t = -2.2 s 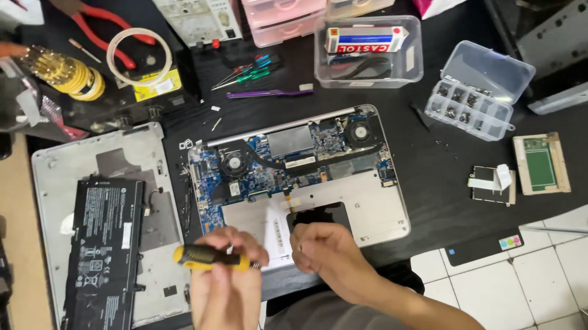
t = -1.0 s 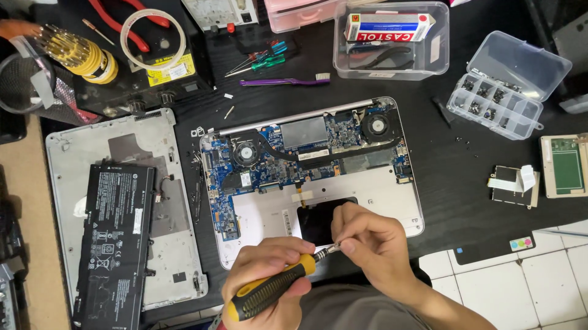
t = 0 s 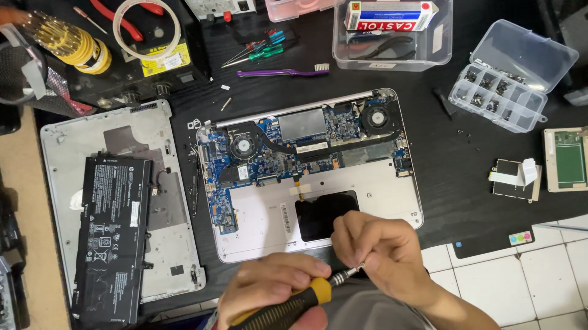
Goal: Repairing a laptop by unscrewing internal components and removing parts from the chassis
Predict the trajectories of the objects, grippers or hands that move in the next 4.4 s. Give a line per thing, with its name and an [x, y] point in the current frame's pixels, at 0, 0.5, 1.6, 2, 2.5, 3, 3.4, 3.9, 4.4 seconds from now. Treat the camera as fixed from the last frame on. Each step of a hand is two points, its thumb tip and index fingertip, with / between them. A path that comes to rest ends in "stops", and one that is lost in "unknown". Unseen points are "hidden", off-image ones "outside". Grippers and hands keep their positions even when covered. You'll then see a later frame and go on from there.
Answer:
yellow and black screwdriver: [287, 310] [250, 272] [259, 226] [319, 242] [320, 242] [205, 242] [197, 249] [311, 226] [299, 209]
left hand: [324, 316]/[286, 289] [271, 261]/[252, 254] [277, 225]/[269, 217] [339, 239]/[325, 229] [340, 240]/[325, 229] [217, 235]/[207, 231] [213, 240]/[202, 237] [289, 239]/[298, 235] [277, 224]/[283, 212]
right hand: [367, 259]/[358, 264] [432, 177]/[433, 183] [409, 193]/[401, 194] [360, 235]/[359, 232] [363, 233]/[354, 232] [413, 146]/[411, 137] [430, 148]/[426, 143] [427, 150]/[427, 147] [372, 161]/[367, 149]

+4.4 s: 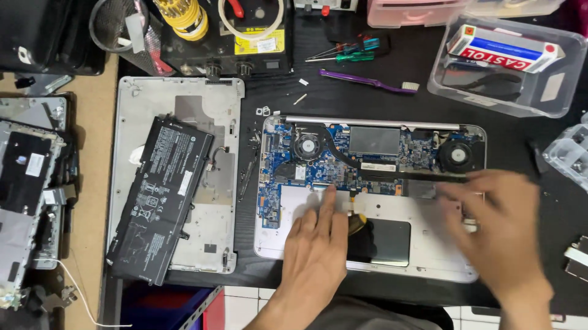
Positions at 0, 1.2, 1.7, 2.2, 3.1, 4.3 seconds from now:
yellow and black screwdriver: [355, 225] [355, 170] [345, 169] [342, 169] [240, 181] [270, 223]
left hand: [328, 234]/[337, 224] [339, 185]/[342, 185] [322, 199]/[327, 185] [310, 199]/[323, 182] [236, 195]/[246, 187] [273, 228]/[262, 226]
right hand: [445, 199]/[445, 185] [376, 218]/[374, 186] [377, 218]/[374, 186] [377, 221]/[373, 189] [421, 222]/[418, 197] [447, 246]/[479, 199]

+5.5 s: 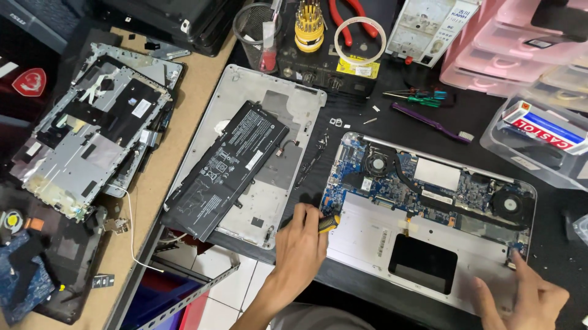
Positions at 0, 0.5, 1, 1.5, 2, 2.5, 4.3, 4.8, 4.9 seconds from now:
yellow and black screwdriver: [325, 224] [421, 244] [431, 280] [445, 286] [455, 292] [478, 303] [380, 262] [374, 261] [374, 264]
black tweezers: [311, 163] [311, 163] [311, 163] [320, 143] [312, 128] [451, 109] [436, 115] stops
left hand: [319, 229]/[319, 217] [394, 260]/[413, 233] [383, 251]/[394, 230] [316, 151]/[313, 153] [314, 116]/[312, 117] [416, 112]/[437, 111] [374, 264]/[378, 256] [367, 264]/[372, 258] [366, 264]/[371, 258]
right hand: [473, 283]/[515, 253] [421, 272]/[425, 229] [440, 280]/[432, 248] [464, 282]/[450, 256] [476, 293]/[454, 263] [499, 309]/[478, 278] unknown

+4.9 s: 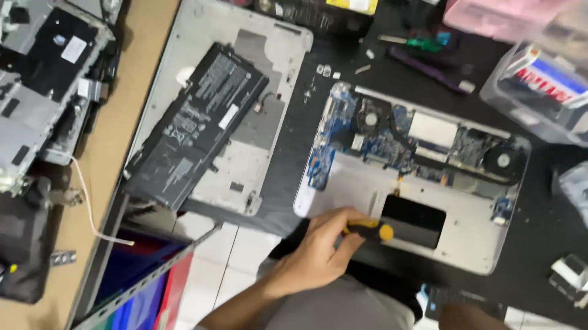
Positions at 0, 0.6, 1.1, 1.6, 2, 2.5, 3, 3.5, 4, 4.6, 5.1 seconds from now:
yellow and black screwdriver: [367, 229] [370, 232] [217, 109] [178, 120] [179, 135] [151, 124] [95, 114] [165, 125] [198, 123] [168, 62] [146, 59]
black laptop battery: [198, 126] [198, 126] [198, 126] [195, 118] [196, 120] [181, 113] [149, 89] [199, 104] [217, 101] [216, 111] [216, 111]
crumpled white tissue: [185, 75] [185, 75] [185, 75] [185, 75] [185, 75] [185, 75] [185, 75] [185, 75] [185, 75] [185, 67] [178, 60]
left hand: [359, 229]/[365, 222] [369, 245]/[364, 237] [258, 113]/[260, 113] [219, 126]/[183, 115] [223, 154]/[181, 132] [198, 137]/[152, 111] [156, 126]/[105, 105] [212, 137]/[168, 114] [238, 126]/[197, 116] [181, 76]/[178, 69] [171, 71]/[162, 65]

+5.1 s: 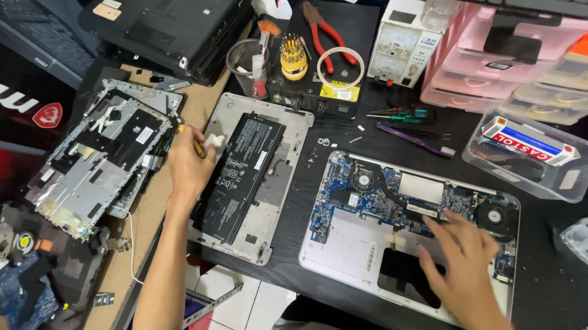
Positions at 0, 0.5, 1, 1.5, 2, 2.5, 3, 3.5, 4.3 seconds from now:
yellow and black screwdriver: [193, 142] [223, 197] [263, 228] [261, 220] [259, 219] [255, 224] stops
small metal screwdriver bit: [355, 139] [355, 139] [363, 142] [357, 136] [430, 117] [328, 48] [302, 35] [293, 31] [292, 33]
left hand: [209, 150]/[204, 146] [253, 198]/[230, 187] [290, 226]/[271, 218] [279, 217]/[271, 215] [275, 213]/[270, 214] [268, 216]/[267, 218] [264, 216]/[266, 219] stops
right hand: [420, 250]/[424, 219] [363, 144]/[362, 137] [369, 141]/[372, 141] [366, 136]/[359, 134] [437, 117]/[432, 116] [332, 46]/[325, 47] [309, 35]/[305, 34] [299, 24]/[293, 26] [300, 28]/[291, 30]

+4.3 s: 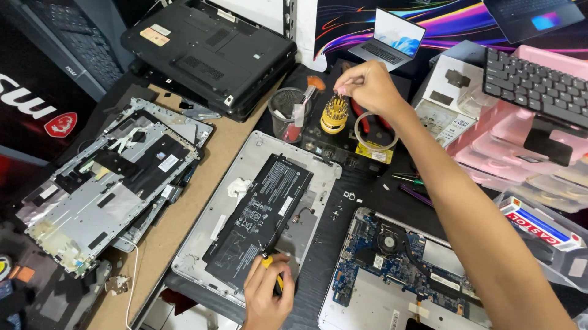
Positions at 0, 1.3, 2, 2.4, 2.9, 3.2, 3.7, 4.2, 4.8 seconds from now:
yellow and black screwdriver: [275, 275] [312, 115] [333, 111] [337, 107] [342, 120] [347, 123] [351, 129] [348, 130] [339, 132]
yellow screwdriver bit holder: [335, 113] [338, 119] [349, 118] [361, 122] [357, 141] [355, 151] [363, 155] [361, 156] [354, 155]
small metal screwdriver bit: [336, 94] [355, 115] [384, 115] [384, 116] [397, 143] [405, 155] [396, 160] [392, 157] [379, 150]
left hand: [284, 268]/[288, 274] [356, 139]/[332, 108] [356, 137]/[358, 96] [375, 141]/[366, 98] [382, 159]/[374, 124] [363, 174]/[380, 136] [368, 178]/[379, 141] [367, 176]/[372, 141] [363, 175]/[363, 141]
right hand: [340, 89]/[333, 89] [359, 112]/[356, 108] [392, 105]/[388, 106] [387, 114]/[382, 115] [403, 134]/[399, 136] [416, 147]/[410, 152] [400, 155]/[396, 160] [402, 153]/[392, 158] [380, 150]/[380, 152]

